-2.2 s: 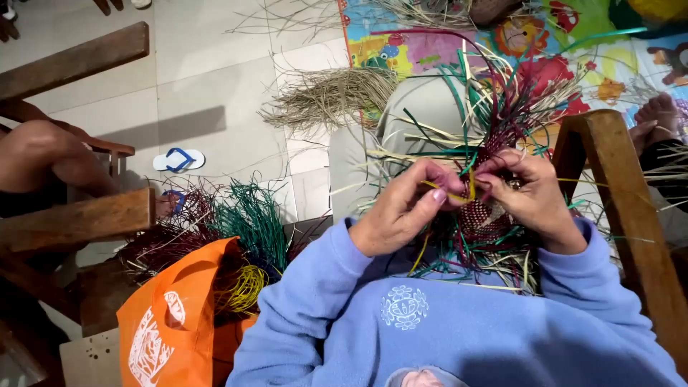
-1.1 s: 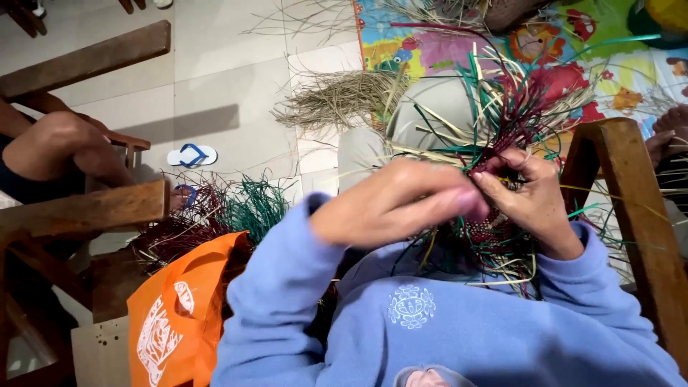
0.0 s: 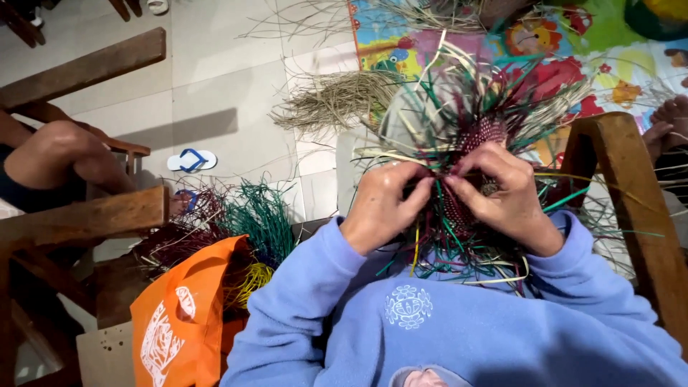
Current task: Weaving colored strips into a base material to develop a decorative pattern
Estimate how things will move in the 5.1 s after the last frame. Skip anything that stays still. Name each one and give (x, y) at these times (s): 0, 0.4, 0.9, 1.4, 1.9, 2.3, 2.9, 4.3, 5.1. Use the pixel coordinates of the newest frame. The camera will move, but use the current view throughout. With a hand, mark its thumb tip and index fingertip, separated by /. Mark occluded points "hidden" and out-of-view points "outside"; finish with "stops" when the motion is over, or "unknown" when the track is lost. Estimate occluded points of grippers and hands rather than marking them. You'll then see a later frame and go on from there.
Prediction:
maroon woven piece with cream star and loose colored strips: (471, 172) (464, 166) (459, 171) (457, 175) (449, 172) (447, 171) (449, 175) (431, 159) (451, 170)
left hand: (432, 183)/(428, 180) (416, 174)/(414, 175) (419, 191)/(412, 191) (415, 185)/(419, 185) (421, 194)/(407, 188) (413, 191)/(412, 185) (418, 196)/(413, 191) (382, 157)/(378, 167) (409, 171)/(409, 170)
right hand: (445, 178)/(455, 174) (432, 177)/(434, 180) (429, 185)/(429, 180) (430, 203)/(428, 199) (427, 186)/(420, 186) (421, 188)/(423, 185) (426, 179)/(422, 178) (475, 222)/(474, 224) (560, 177)/(526, 152)

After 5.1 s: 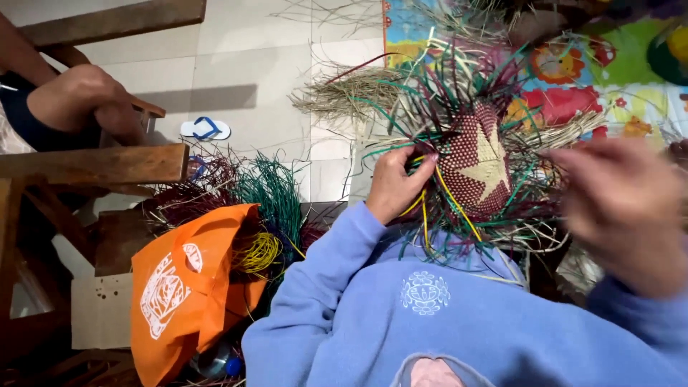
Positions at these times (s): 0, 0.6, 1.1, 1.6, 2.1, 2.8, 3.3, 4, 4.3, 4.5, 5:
left hand: (434, 157)/(433, 157) (434, 164)/(435, 155) (371, 169)/(373, 162) (441, 164)/(443, 160) (444, 157)/(436, 155) (442, 157)/(436, 156) (442, 158)/(440, 154) (445, 157)/(445, 155) (444, 155)/(445, 153) (444, 157)/(445, 155) (447, 167)/(439, 161)
right hand: (577, 174)/(550, 147) (444, 164)/(450, 153) (455, 157)/(460, 152) (453, 156)/(458, 152) (455, 155)/(458, 151) (457, 165)/(459, 159) (450, 150)/(451, 147) (452, 173)/(451, 169) (457, 167)/(453, 168) (456, 172)/(451, 171) (456, 158)/(455, 154)

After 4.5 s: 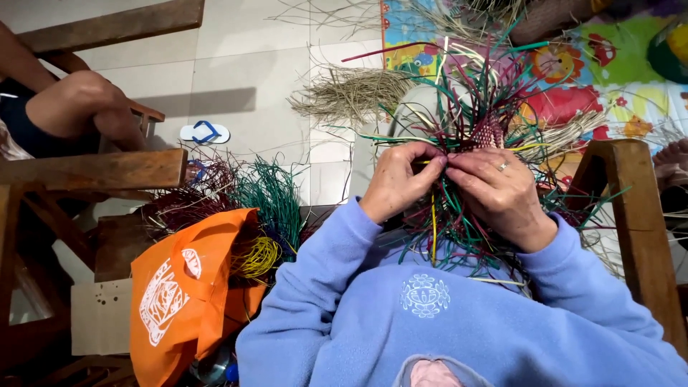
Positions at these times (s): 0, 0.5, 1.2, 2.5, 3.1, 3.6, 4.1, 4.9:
maroon woven piece with cream star and loose colored strips: (477, 159) (478, 158) (474, 158) (463, 158) (464, 133) (462, 116) (472, 141) (481, 131)
left hand: (442, 161)/(444, 159) (446, 170)/(437, 165) (443, 165)/(438, 164) (412, 152)/(409, 157) (423, 171)/(424, 160) (437, 152)/(440, 143) (444, 172)/(437, 171) (445, 175)/(438, 171)
right hand: (454, 176)/(450, 175) (454, 161)/(453, 157) (453, 179)/(460, 185) (512, 198)/(508, 172) (453, 205)/(435, 187) (504, 196)/(486, 184) (450, 233)/(447, 224) (449, 173)/(453, 160)

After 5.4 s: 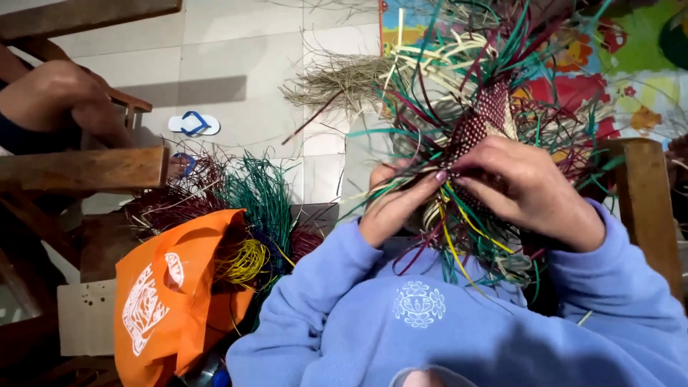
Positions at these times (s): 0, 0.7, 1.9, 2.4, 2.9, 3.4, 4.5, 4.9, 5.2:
maroon woven piece with cream star and loose colored strips: (482, 138) (480, 146) (477, 144) (477, 139) (479, 136) (473, 140) (473, 149) (484, 167) (485, 169)
left hand: (439, 180)/(438, 175) (454, 183)/(446, 181) (437, 192)/(431, 197) (437, 193)/(432, 178) (435, 180)/(423, 173) (439, 175)/(429, 179) (434, 179)/(431, 182) (434, 177)/(429, 172) (430, 182)/(427, 180)
right hand: (458, 186)/(455, 173) (455, 202)/(456, 195) (453, 196)/(443, 185) (445, 178)/(437, 173) (440, 174)/(433, 168) (443, 164)/(440, 160) (451, 159)/(446, 161) (379, 242)/(378, 232) (364, 257)/(362, 249)

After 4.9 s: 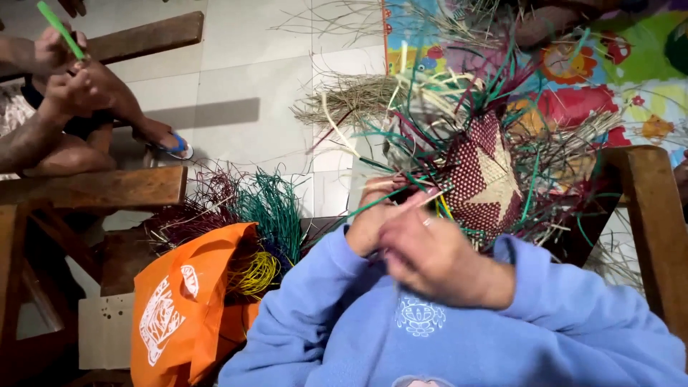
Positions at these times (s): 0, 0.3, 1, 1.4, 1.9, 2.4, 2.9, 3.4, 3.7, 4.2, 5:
maroon woven piece with cream star and loose colored strips: (480, 174) (481, 176) (484, 170) (474, 166) (469, 168) (470, 161) stops
left hand: (435, 185)/(430, 181) (430, 190)/(428, 188) (429, 189)/(423, 192) (425, 189)/(425, 182) (431, 192)/(426, 194) (427, 189)/(426, 185) (423, 198)/(421, 201) (419, 190)/(411, 200) (421, 194)/(421, 196) (423, 192)/(424, 188) (415, 191)/(411, 181)
right hand: (382, 247)/(381, 238) (368, 261)/(366, 255) (447, 241)/(445, 234) (449, 192)/(451, 178) (449, 197)/(449, 184) (444, 196)/(439, 186) (425, 196)/(419, 188) (431, 210)/(430, 202) (429, 218)/(429, 215) (435, 205)/(438, 194) (432, 193)/(428, 195)

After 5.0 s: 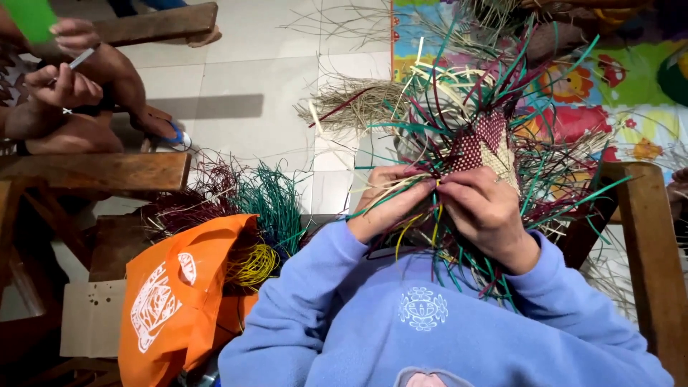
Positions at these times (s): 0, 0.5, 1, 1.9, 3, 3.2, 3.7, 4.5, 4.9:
right hand: (444, 191)/(440, 191) (439, 198)/(437, 194) (441, 197)/(438, 199) (440, 177)/(433, 176) (440, 180)/(429, 171) (444, 169)/(438, 168) (425, 178)/(426, 171) (444, 215)/(441, 210) (451, 222)/(451, 215)

